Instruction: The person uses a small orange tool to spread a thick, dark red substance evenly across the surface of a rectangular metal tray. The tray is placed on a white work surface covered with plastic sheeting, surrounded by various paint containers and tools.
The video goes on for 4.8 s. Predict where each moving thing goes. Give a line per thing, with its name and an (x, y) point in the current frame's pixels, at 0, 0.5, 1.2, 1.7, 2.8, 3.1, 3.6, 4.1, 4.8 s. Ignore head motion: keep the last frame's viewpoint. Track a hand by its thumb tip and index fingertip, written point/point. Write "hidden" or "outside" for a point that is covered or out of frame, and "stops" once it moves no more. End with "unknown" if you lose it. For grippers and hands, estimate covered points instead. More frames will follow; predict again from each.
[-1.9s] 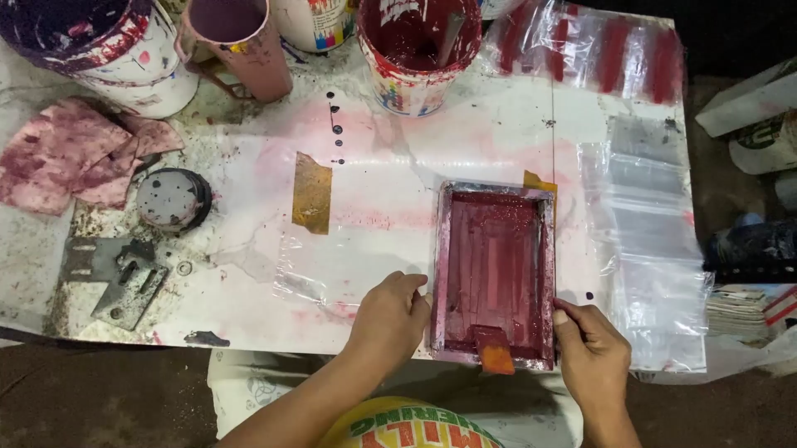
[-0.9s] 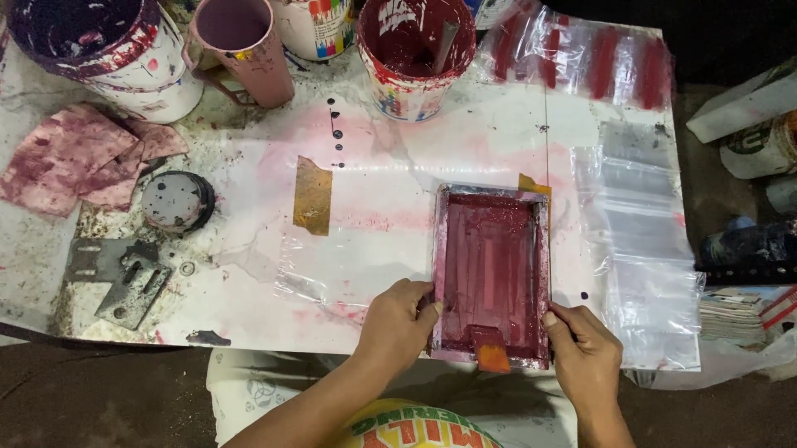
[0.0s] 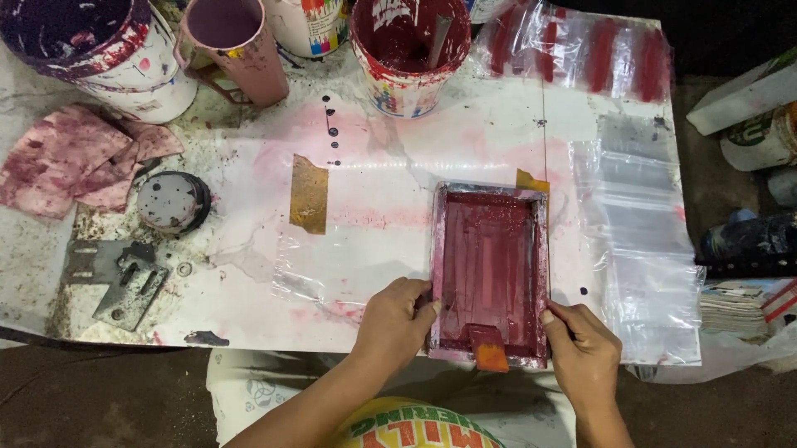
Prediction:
small orange squeegee: (489, 351) (489, 351) (489, 351) (489, 351) (493, 339) (502, 275) (505, 213) (479, 199) (478, 333)
left hand: (436, 303)/(431, 288) (409, 290)/(409, 269) (446, 311)/(440, 281) (443, 339)/(439, 277) (445, 355)/(444, 283) (442, 352)/(447, 287) (437, 353)/(441, 294) (437, 354)/(439, 298) (446, 356)/(437, 289)
right hand: (547, 316)/(546, 302) (548, 313)/(546, 301) (544, 307)/(542, 296) (544, 305)/(542, 296) (491, 340)/(487, 330) (500, 279)/(500, 268) (505, 214)/(510, 211) (482, 201)/(484, 197) (483, 340)/(470, 333)

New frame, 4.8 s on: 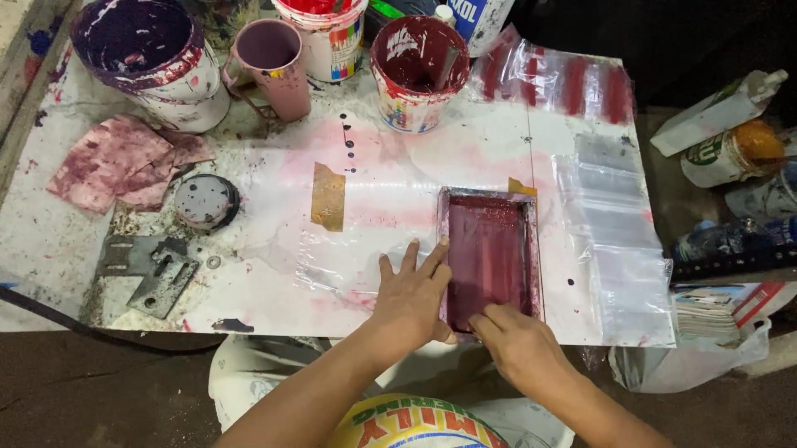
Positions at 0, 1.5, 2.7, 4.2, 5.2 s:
small orange squeegee: (481, 320) (501, 225) (497, 214) (500, 316) (506, 208)
right hand: (486, 327)/(473, 321) (498, 232)/(506, 222) (498, 214)/(498, 211) (496, 320)/(503, 325) (506, 209)/(510, 205)

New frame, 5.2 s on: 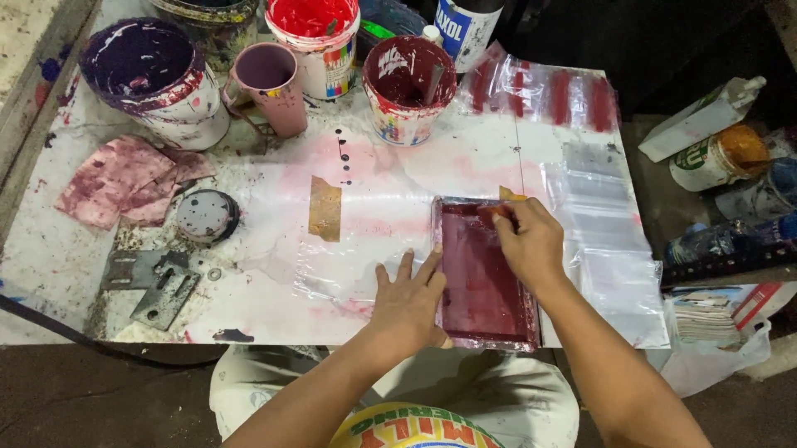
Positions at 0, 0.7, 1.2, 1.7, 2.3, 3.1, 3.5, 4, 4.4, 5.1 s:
small orange squeegee: (497, 215) (491, 224) (488, 225) (484, 226) (482, 228) (497, 267) (477, 232) (497, 318) (483, 218) (501, 300)
left hand: (443, 341)/(439, 291) (441, 339)/(438, 293) (442, 343)/(438, 287) (457, 340)/(444, 280) (468, 342)/(445, 280) (469, 343)/(445, 283) (468, 342)/(445, 283) (475, 345)/(443, 280) (467, 342)/(443, 285) (469, 346)/(443, 284)
right hand: (497, 216)/(501, 212) (492, 223)/(493, 222) (489, 228)/(490, 221) (487, 232)/(491, 233) (485, 232)/(489, 237) (501, 270)/(501, 262) (484, 238)/(480, 237) (496, 320)/(490, 313) (483, 221)/(484, 216) (498, 301)/(497, 293)

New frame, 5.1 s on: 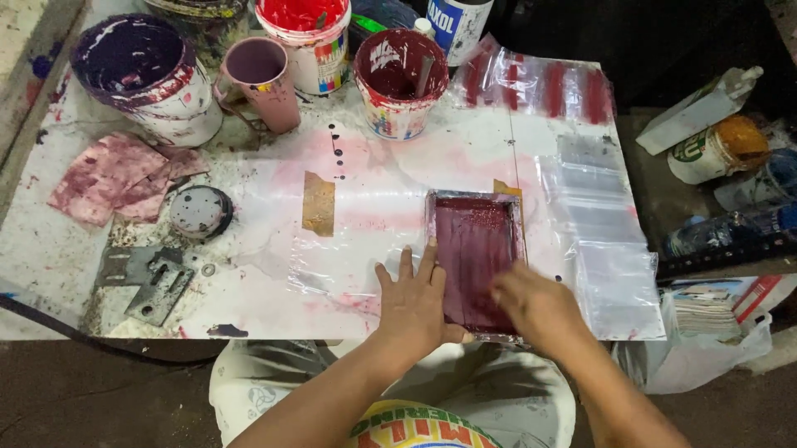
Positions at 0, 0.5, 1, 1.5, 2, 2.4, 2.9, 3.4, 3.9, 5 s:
small orange squeegee: (497, 292) (471, 221) (492, 321) (489, 215) (488, 217) (488, 217) (484, 214) (477, 220) (492, 312) (489, 315)
right hand: (494, 294)/(493, 285) (472, 225)/(468, 222) (493, 326)/(487, 322) (484, 218)/(489, 210) (485, 223)/(491, 213) (487, 226)/(494, 221) (479, 217)/(481, 209) (479, 225)/(485, 229) (490, 320)/(486, 309) (489, 313)/(484, 312)

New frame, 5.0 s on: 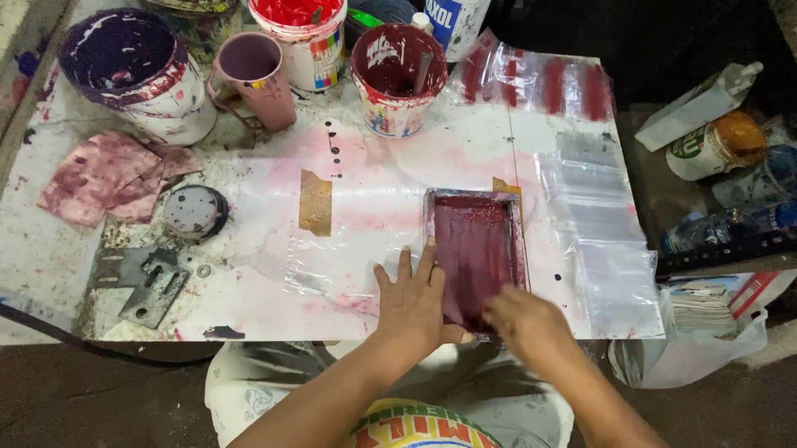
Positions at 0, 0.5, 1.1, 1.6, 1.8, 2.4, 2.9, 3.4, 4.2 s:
small orange squeegee: (489, 314) (482, 216) (492, 316) (482, 213) (481, 245) (490, 248) (478, 231) (492, 305) (487, 316)
right hand: (489, 312)/(484, 311) (482, 220)/(483, 217) (489, 318)/(487, 310) (478, 215)/(480, 210) (481, 247)/(480, 244) (490, 251)/(488, 241) (479, 236)/(480, 233) (492, 301)/(488, 300) (488, 321)/(482, 318)

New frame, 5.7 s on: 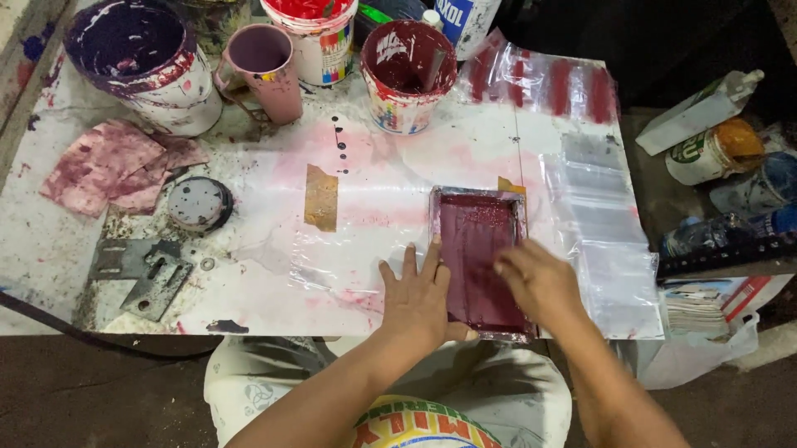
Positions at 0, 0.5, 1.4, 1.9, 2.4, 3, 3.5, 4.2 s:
small orange squeegee: (501, 265) (484, 226) (501, 218) (494, 219) (497, 219) (480, 208) (466, 216) (506, 284)
right hand: (497, 268)/(496, 260) (485, 231)/(484, 226) (497, 222)/(501, 212) (490, 226)/(494, 220) (493, 225)/(498, 222) (480, 213)/(477, 204) (467, 220)/(471, 220) (497, 286)/(495, 274)

